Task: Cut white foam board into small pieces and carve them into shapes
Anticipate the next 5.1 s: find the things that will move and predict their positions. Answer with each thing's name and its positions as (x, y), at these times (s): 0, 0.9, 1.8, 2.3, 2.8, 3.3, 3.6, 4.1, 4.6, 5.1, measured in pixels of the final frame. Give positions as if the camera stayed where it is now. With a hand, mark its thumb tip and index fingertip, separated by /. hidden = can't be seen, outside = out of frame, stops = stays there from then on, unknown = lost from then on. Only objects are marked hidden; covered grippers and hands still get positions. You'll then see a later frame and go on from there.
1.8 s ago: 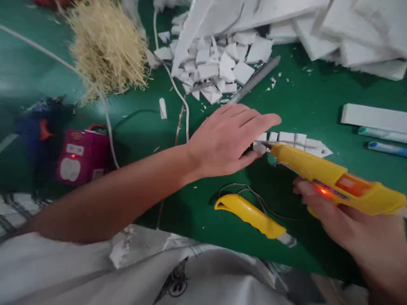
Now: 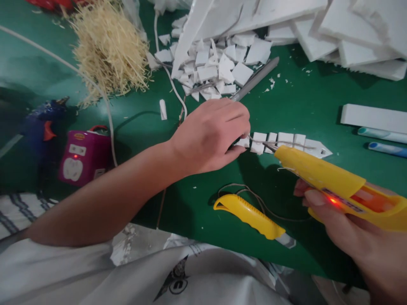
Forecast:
yellow hot glue gun: (338, 188) (334, 187) (319, 184) (311, 178) (304, 178) (301, 176) (302, 176) stops
left hand: (242, 142)/(241, 141) (241, 144)/(265, 131) (232, 144)/(259, 130) (234, 143)/(252, 130) (233, 144)/(253, 130) stops
right hand: (307, 190)/(308, 194) (306, 189)/(305, 189) (280, 190)/(298, 208) (278, 177)/(283, 188) (270, 180)/(282, 193) (270, 180)/(280, 191) (269, 180)/(277, 189) (275, 174)/(278, 186) (271, 177)/(274, 178) (274, 175)/(277, 181)

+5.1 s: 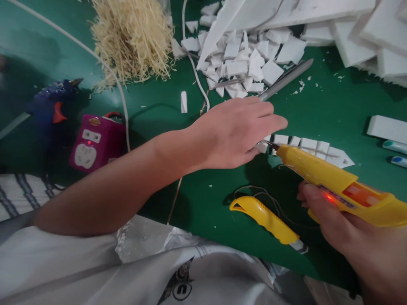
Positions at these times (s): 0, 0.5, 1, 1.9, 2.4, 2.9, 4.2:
left hand: (261, 144)/(281, 134) (257, 143)/(280, 131) (258, 142)/(279, 132) (256, 144)/(256, 140) (258, 137)/(251, 144) (260, 137)/(250, 145) (256, 145)/(259, 139)
right hand: (304, 181)/(299, 187) (299, 180)/(298, 188) (302, 180)/(299, 189) (306, 182)/(302, 182) (303, 182)/(299, 180) (305, 179)/(297, 177) (302, 186)/(295, 184)

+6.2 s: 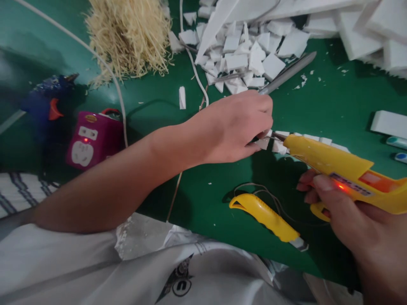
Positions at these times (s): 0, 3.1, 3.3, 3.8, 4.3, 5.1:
yellow hot glue gun: (347, 172) outside outside outside outside outside
left hand: (262, 137)/(255, 141) (257, 144)/(249, 144) stops
right hand: (310, 179)/(306, 174) outside outside outside outside outside

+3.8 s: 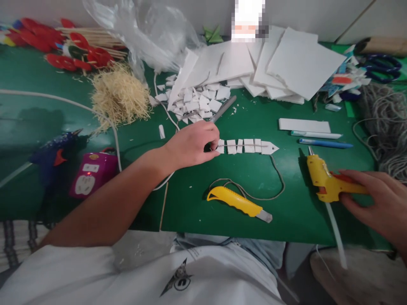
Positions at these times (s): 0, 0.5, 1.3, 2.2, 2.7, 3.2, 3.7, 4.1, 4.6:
yellow hot glue gun: (324, 180) (322, 175) (322, 171) (342, 175) hidden hidden hidden hidden hidden
left hand: (215, 151)/(209, 151) (215, 151)/(209, 151) (215, 151)/(210, 150) (218, 150)/(211, 150) (222, 152)/(213, 149) (281, 156)/(274, 156) (346, 149)/(326, 146) (334, 138)/(323, 148) (325, 141)/(321, 148)
right hand: (339, 188)/(331, 172) (331, 177)/(334, 174) (329, 170)/(330, 161) (336, 191)/(332, 176) (391, 169)/(363, 171) (327, 145)/(315, 149) (311, 149)/(309, 160) (318, 148)/(309, 164) (320, 149)/(309, 166)

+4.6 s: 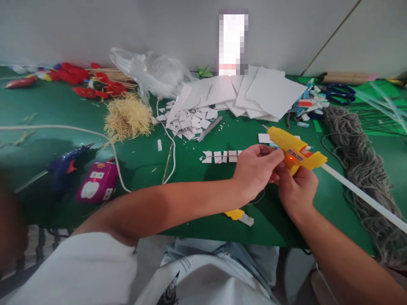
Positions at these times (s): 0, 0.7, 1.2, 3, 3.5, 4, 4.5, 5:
yellow hot glue gun: (293, 151) (301, 149) (305, 150) (341, 142) (329, 142) stops
yellow utility knife: (234, 214) (234, 214) (234, 214) (234, 214) (234, 214) (230, 209) (237, 212) (228, 165)
loose piece of gray twine: (257, 201) (257, 201) (257, 201) (257, 201) (257, 201) (250, 197) (253, 181) (251, 164)
left hand: (283, 151)/(277, 156) (285, 148)/(276, 160) (282, 150)/(272, 155) (219, 159)/(214, 161) (227, 179)/(226, 181) (222, 210)/(221, 202) (221, 212)/(227, 209) (235, 190)/(238, 167)
right hand: (274, 157)/(275, 172) (277, 154)/(275, 175) (276, 154)/(276, 173) (323, 155)/(340, 161) unknown

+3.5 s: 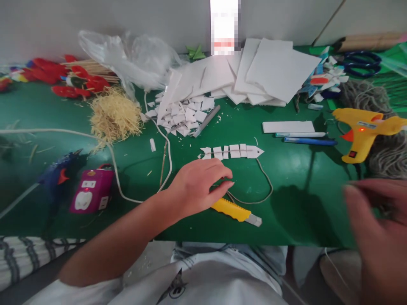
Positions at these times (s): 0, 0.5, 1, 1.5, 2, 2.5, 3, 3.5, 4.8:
yellow utility knife: (231, 209) (234, 211) (242, 216) (229, 167) (235, 162) (237, 160) (231, 154) (229, 154) (235, 169)
loose piece of gray twine: (253, 202) (257, 202) (261, 188) (258, 171) (257, 168) (266, 179) (239, 196) (239, 182) (254, 166)
left hand: (229, 181)/(228, 183) (226, 212)/(224, 204) (224, 217)/(231, 213) (239, 196)/(241, 166) (248, 179)/(236, 181) (252, 176)/(244, 179) (246, 171)/(237, 171) (243, 170)/(236, 173) (235, 184)/(230, 185)

